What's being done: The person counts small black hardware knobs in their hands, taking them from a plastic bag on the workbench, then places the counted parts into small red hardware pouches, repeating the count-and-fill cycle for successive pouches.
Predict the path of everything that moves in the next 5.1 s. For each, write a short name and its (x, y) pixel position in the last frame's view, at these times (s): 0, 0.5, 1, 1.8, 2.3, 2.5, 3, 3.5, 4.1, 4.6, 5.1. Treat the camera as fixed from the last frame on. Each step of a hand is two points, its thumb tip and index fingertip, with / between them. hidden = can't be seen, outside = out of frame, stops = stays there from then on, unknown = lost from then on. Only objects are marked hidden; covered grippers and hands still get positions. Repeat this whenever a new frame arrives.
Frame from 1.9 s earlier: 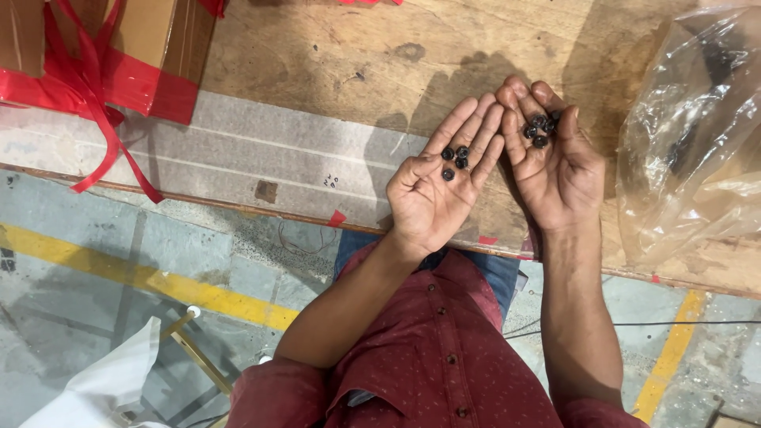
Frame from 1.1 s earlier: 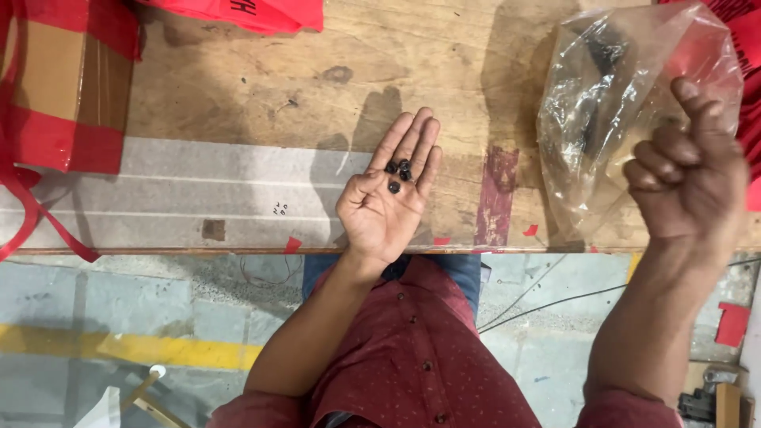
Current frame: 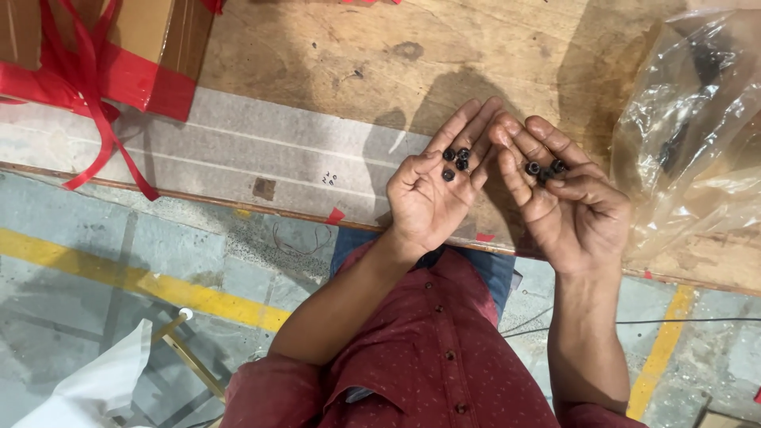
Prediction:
bunch of small black knobs: (543, 170) (541, 167) (548, 164) (543, 162) (542, 162) (543, 161) (465, 167) (488, 171) (515, 176) (518, 178) (549, 201)
red zippered hardware pouch: outside outside outside outside outside outside outside outside outside outside (417, 11)
left hand: (433, 154)/(474, 101) (437, 156)/(479, 103) (432, 154)/(479, 104) (423, 131)/(479, 106) (405, 131)/(475, 106) (405, 132)/(476, 106) (440, 134)/(484, 110) (535, 157)/(565, 126) outside outside unknown
right hand: (559, 185)/(535, 125) (593, 137)/(529, 128) (628, 142)/(547, 130) (634, 146)/(545, 128) (643, 155)/(549, 128) (646, 157)/(548, 125) (594, 188)/(540, 120) (548, 146)/(515, 122) (554, 148)/(519, 141) (559, 149)/(522, 143) (595, 176)/(556, 163)

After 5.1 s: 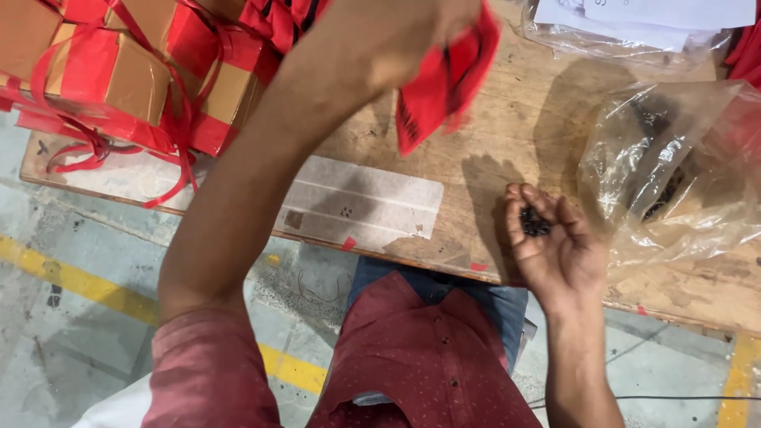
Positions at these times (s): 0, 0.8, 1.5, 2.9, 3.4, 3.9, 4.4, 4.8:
bunch of small black knobs: (534, 222) (551, 190) hidden hidden hidden hidden hidden hidden
red zippered hardware pouch: (421, 81) (490, 191) (492, 196) hidden outside outside outside outside
right hand: (568, 200)/(536, 191) (583, 154)/(545, 157) (588, 116)/(502, 146) unknown

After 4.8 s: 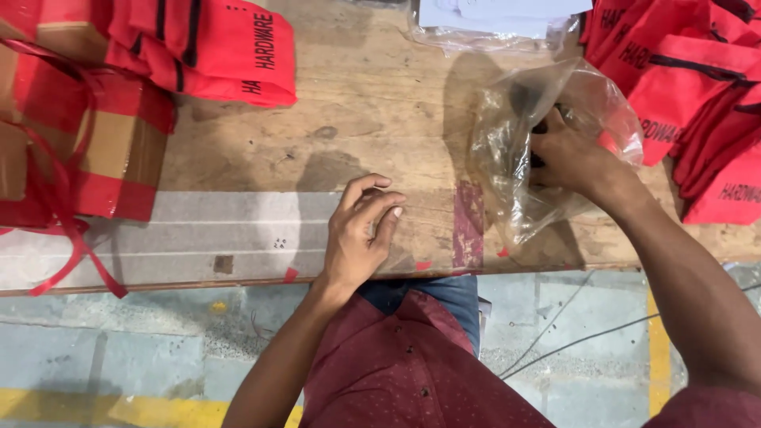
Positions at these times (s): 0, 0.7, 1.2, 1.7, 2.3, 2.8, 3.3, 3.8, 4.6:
bunch of small black knobs: hidden hidden (564, 136) (443, 170) (432, 153) (435, 169) (408, 170) (426, 175) (430, 181)
left hand: (397, 212)/(401, 198) (398, 215)/(401, 205) (394, 212)/(397, 200) (371, 175)/(400, 159) (355, 169)/(391, 147) (333, 166)/(378, 142) (328, 169)/(375, 144) stops
right hand: (532, 182)/(519, 157) (544, 151)/(542, 138) (573, 117)/(568, 108) (456, 139)/(448, 138) (449, 138)/(431, 131) (442, 151)/(425, 155) (415, 157)/(397, 168) (449, 167)/(414, 150) (445, 164)/(418, 153)

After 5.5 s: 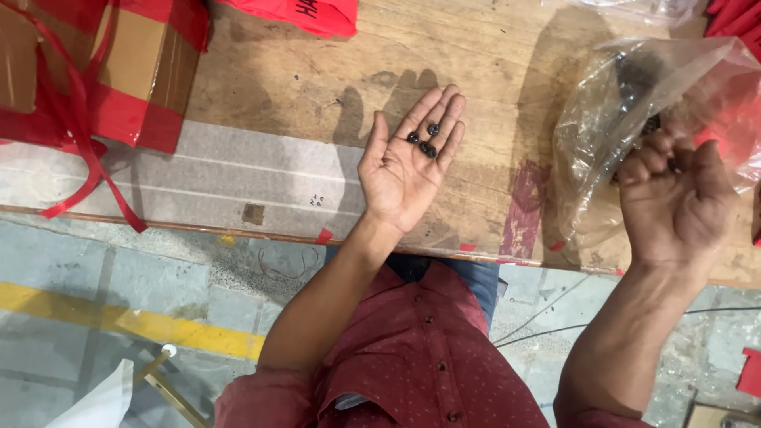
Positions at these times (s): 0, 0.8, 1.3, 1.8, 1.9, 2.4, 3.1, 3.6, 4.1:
bunch of small black knobs: (674, 164) (654, 165) (541, 173) (508, 161) (508, 158) (512, 158) (509, 160) stops
right hand: (714, 142)/(682, 146) (721, 144)/(675, 117) (566, 154)/(547, 123) (578, 133)/(508, 126) (589, 134)/(512, 122) (591, 136)/(519, 120) (583, 136)/(516, 123) (584, 140)/(519, 122) (576, 140)/(515, 119)

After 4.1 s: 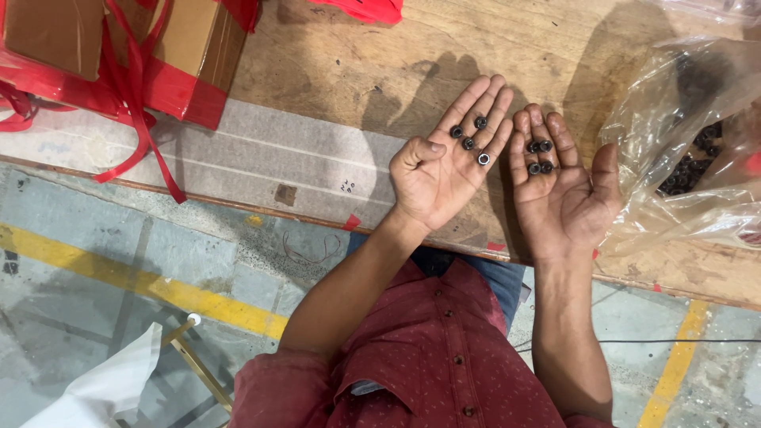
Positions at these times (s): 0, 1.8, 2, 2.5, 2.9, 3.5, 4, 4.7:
bunch of small black knobs: (540, 157) (547, 203) (571, 209) (586, 151) hidden hidden hidden hidden
red zippered hardware pouch: hidden (458, 8) (482, 94) (508, 172) (514, 169) (615, 125) outside outside
left hand: (437, 146)/(486, 77) outside (476, 60)/(490, 48) (541, 138)/(526, 126) (547, 142)/(537, 119) (558, 134)/(569, 121) (591, 202)/(668, 184) (534, 175)/(557, 148)
right hand: (617, 142)/(554, 117) (579, 181)/(548, 168) (606, 189)/(573, 173) (595, 123)/(571, 121) (589, 64)/(537, 108) (589, 185)/(680, 77) outside outside

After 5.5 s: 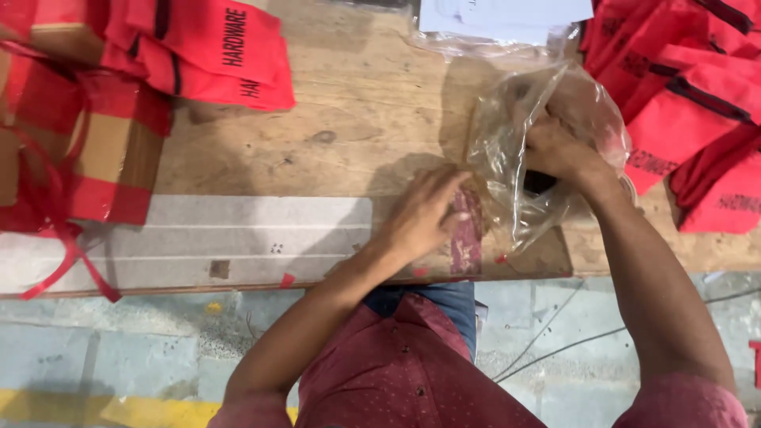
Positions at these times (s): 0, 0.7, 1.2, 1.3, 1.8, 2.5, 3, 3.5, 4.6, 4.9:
bunch of small black knobs: hidden hidden hidden hidden hidden hidden (572, 173) (587, 165) (414, 139) (420, 133)
left hand: (460, 212)/(464, 171) (483, 214)/(484, 178) (480, 225)/(487, 188) (474, 229)/(480, 189) (474, 219)/(482, 187) (475, 210)/(479, 181) (476, 208)/(481, 176) (479, 209)/(483, 184) (383, 106)/(410, 98) (392, 102)/(421, 91)
right hand: (515, 156)/(507, 125) (545, 161)/(537, 140) (520, 148)/(513, 128) (537, 153)/(533, 136) (536, 157)/(536, 154) (561, 140)/(558, 135) (568, 153)/(563, 152) (605, 140)/(583, 156) (429, 94)/(415, 98) (446, 88)/(435, 83)

